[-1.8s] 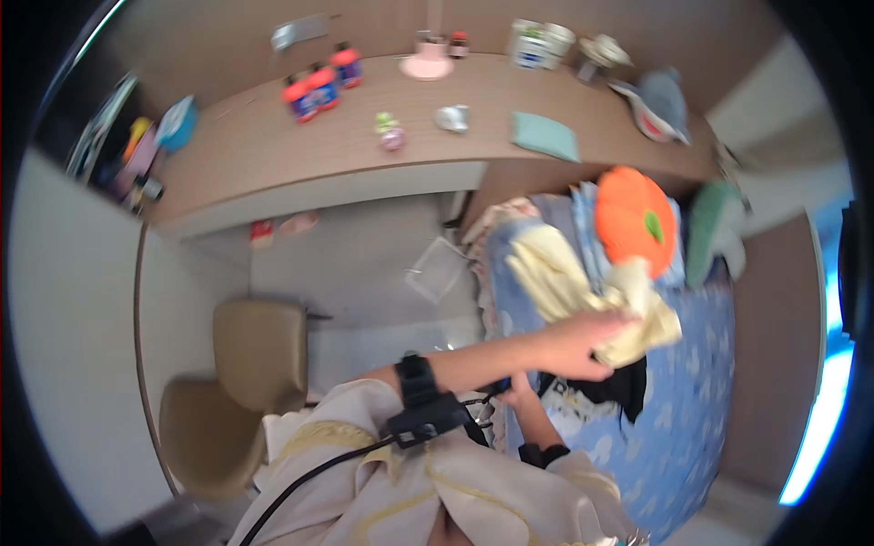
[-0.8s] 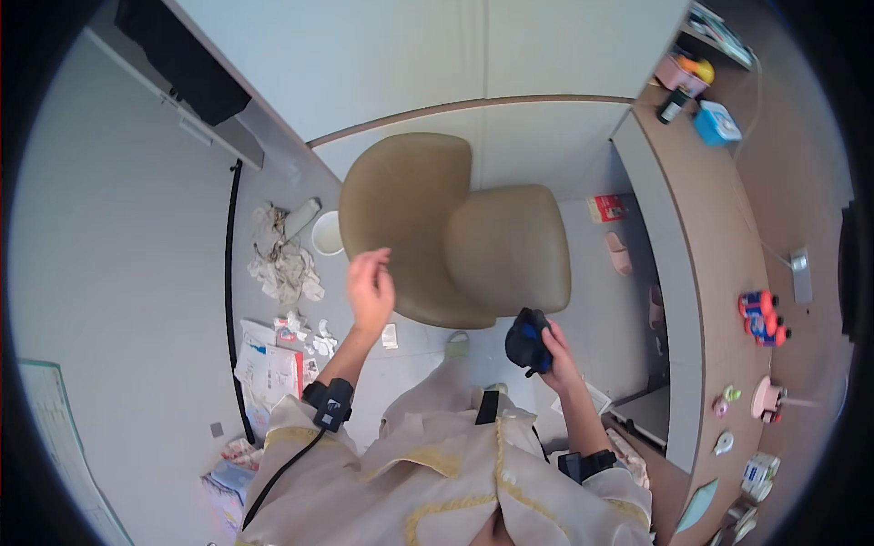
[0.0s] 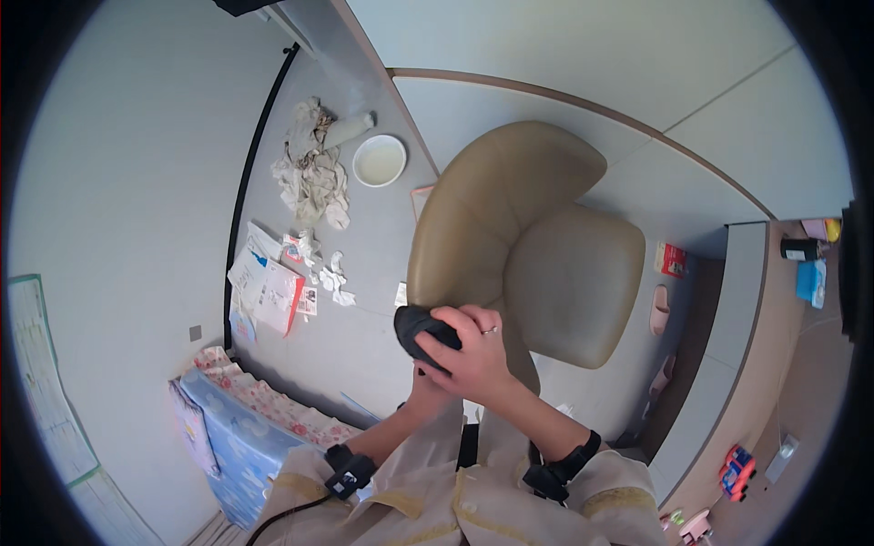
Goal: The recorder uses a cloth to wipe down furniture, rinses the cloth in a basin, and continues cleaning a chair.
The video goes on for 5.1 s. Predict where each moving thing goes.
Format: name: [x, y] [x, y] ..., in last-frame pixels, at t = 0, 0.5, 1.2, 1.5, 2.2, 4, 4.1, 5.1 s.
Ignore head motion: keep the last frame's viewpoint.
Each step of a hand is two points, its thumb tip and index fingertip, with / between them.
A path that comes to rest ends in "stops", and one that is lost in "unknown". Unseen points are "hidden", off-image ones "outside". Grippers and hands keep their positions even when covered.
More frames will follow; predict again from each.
dark gray and blue cleaning cloth: [425, 334] [483, 150] [421, 308] [485, 143] [451, 175] [519, 333] [518, 332] [531, 328]
left hand: [467, 377]/[448, 339] [461, 379]/[445, 351] [460, 383]/[429, 345] [460, 383]/[435, 353] [446, 385]/[435, 362] [367, 238]/[369, 224] [371, 238]/[374, 224] [371, 230]/[375, 217]
right hand: [429, 363]/[421, 340] [488, 163]/[481, 141] [444, 313]/[427, 303] [489, 164]/[481, 149] [472, 184]/[462, 167] [511, 343]/[510, 343] [519, 340]/[518, 340] [532, 326]/[530, 328]

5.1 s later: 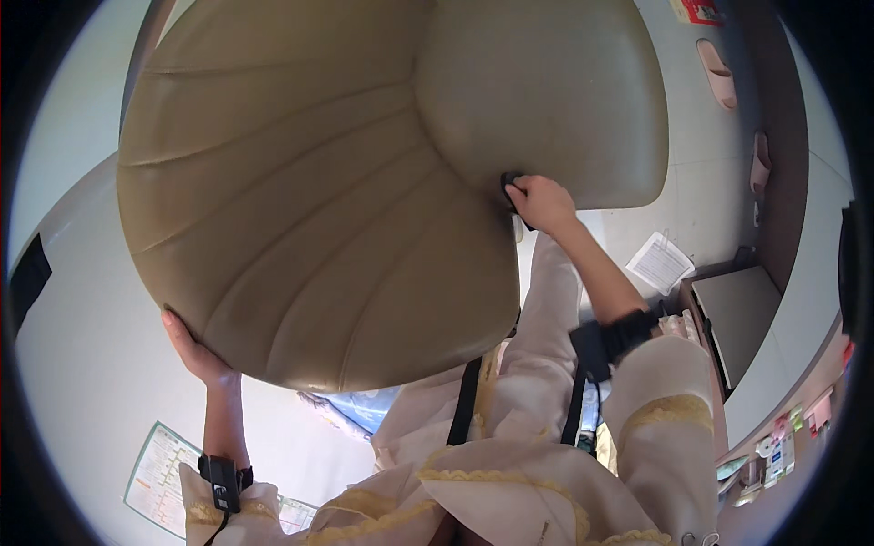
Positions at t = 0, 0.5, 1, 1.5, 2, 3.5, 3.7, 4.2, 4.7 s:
dark gray and blue cleaning cloth: [513, 191] [399, 342] [482, 319] [542, 254] [463, 341] [654, 148] [665, 64] [462, 28] outside
left hand: [162, 316]/[178, 278] [164, 311]/[179, 275] [162, 306]/[173, 273] [166, 302]/[179, 268] [163, 304]/[177, 272] [164, 318]/[179, 284] [169, 327]/[183, 294] [170, 352]/[179, 325] [176, 359]/[183, 329]
right hand: [510, 189]/[516, 189] [417, 375]/[406, 358] [483, 347]/[483, 330] [533, 275]/[535, 260] [464, 363]/[456, 354] [645, 131]/[660, 130] [656, 72]/[670, 61] [449, 43]/[444, 38] outside

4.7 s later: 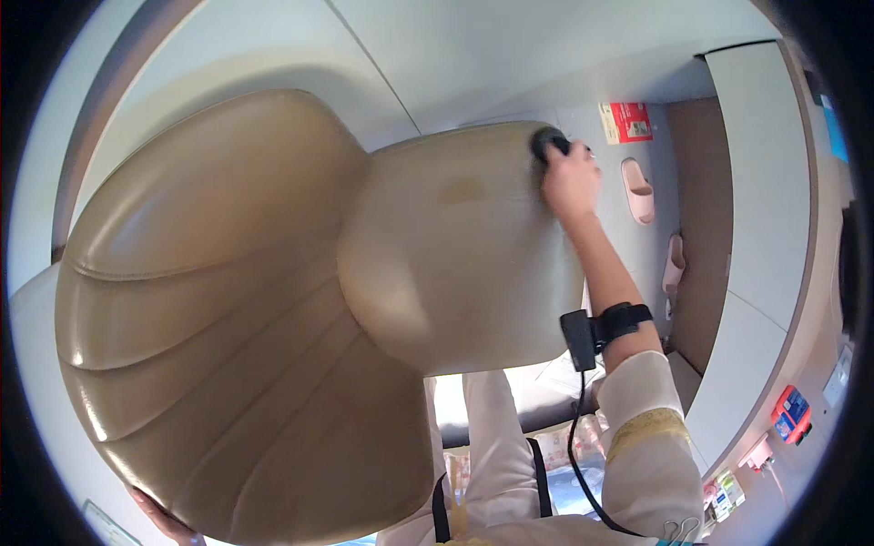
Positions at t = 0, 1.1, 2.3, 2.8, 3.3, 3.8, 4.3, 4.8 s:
dark gray and blue cleaning cloth: [552, 145] [464, 235] [480, 132] [487, 287] [567, 259] [539, 151] [528, 397] [543, 144]
left hand: [129, 494]/[127, 463] [127, 500]/[121, 474] [125, 509]/[125, 486] [118, 506]/[111, 488] unknown
right hand: [559, 165]/[553, 155] [477, 233]/[468, 190] [488, 142]/[476, 118] [487, 312]/[471, 292] [575, 265]/[571, 251] [528, 170]/[523, 155] [518, 419]/[516, 415] [537, 155]/[537, 137]

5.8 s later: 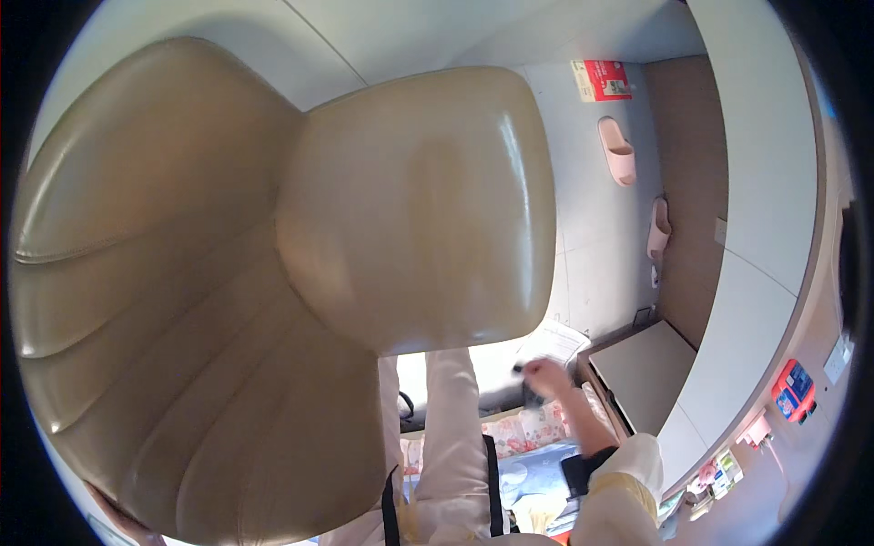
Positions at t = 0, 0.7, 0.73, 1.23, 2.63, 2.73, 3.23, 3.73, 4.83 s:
dark gray and blue cleaning cloth: [531, 386] [496, 190] [499, 210] [557, 293] [588, 180] [546, 95] [500, 223] [564, 314] [302, 196]
right hand: [525, 371]/[525, 371] [486, 215]/[478, 195] [488, 235]/[480, 216] [556, 289]/[558, 299] [586, 194]/[584, 175] [551, 120]/[539, 96] [499, 258]/[482, 232] [575, 304]/[576, 296] [292, 218]/[294, 186]

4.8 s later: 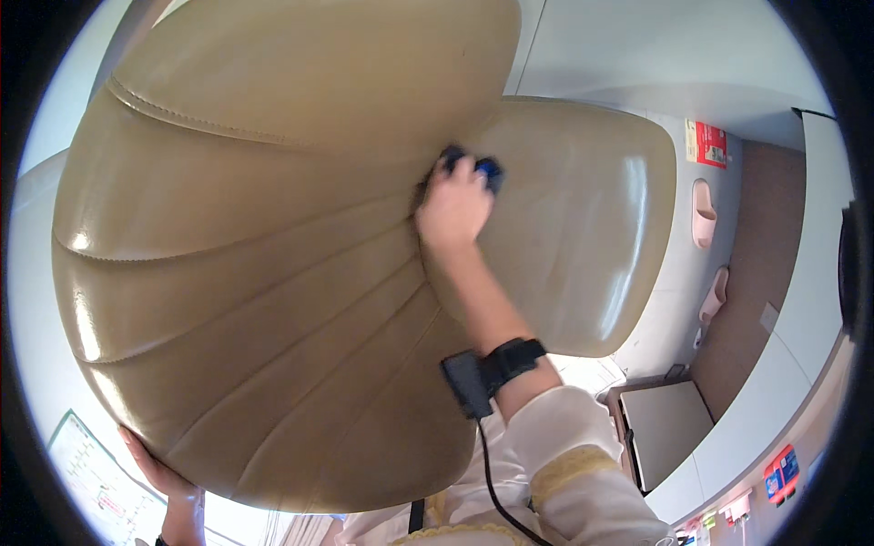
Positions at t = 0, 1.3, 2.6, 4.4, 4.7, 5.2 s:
dark gray and blue cleaning cloth: [464, 173] [428, 234] [444, 303] [450, 322] [548, 407] [451, 362]
left hand: [122, 431]/[136, 393] [162, 448]/[128, 417] [122, 421]/[122, 384] [110, 408]/[116, 371] [113, 396]/[125, 357] unknown
right hand: [448, 190]/[458, 161] [432, 248]/[432, 220] [445, 313]/[447, 304] [462, 326]/[461, 316] [534, 392]/[542, 389] [450, 363]/[455, 357]

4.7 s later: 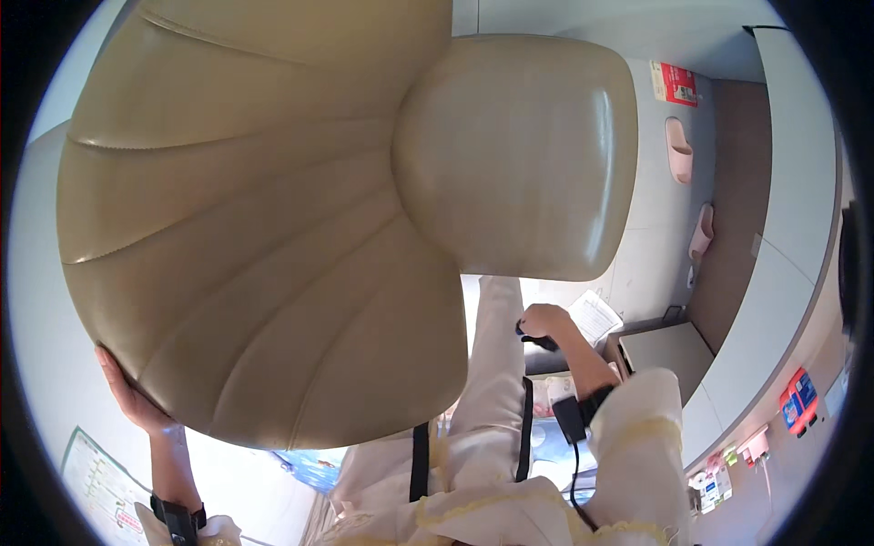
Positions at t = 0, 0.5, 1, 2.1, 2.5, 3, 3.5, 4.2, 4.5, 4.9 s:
dark gray and blue cleaning cloth: [537, 337] [429, 292] [435, 298] [454, 288] [432, 263] [448, 273] [438, 279] [432, 275] [455, 281] [393, 145]
right hand: [520, 322]/[528, 321] [428, 292]/[432, 287] [430, 304]/[432, 297] [441, 294]/[441, 285] [437, 268]/[439, 260] [438, 285]/[449, 273] [441, 281]/[436, 276] [433, 279]/[429, 273] [437, 271]/[434, 268] [390, 160]/[392, 150]

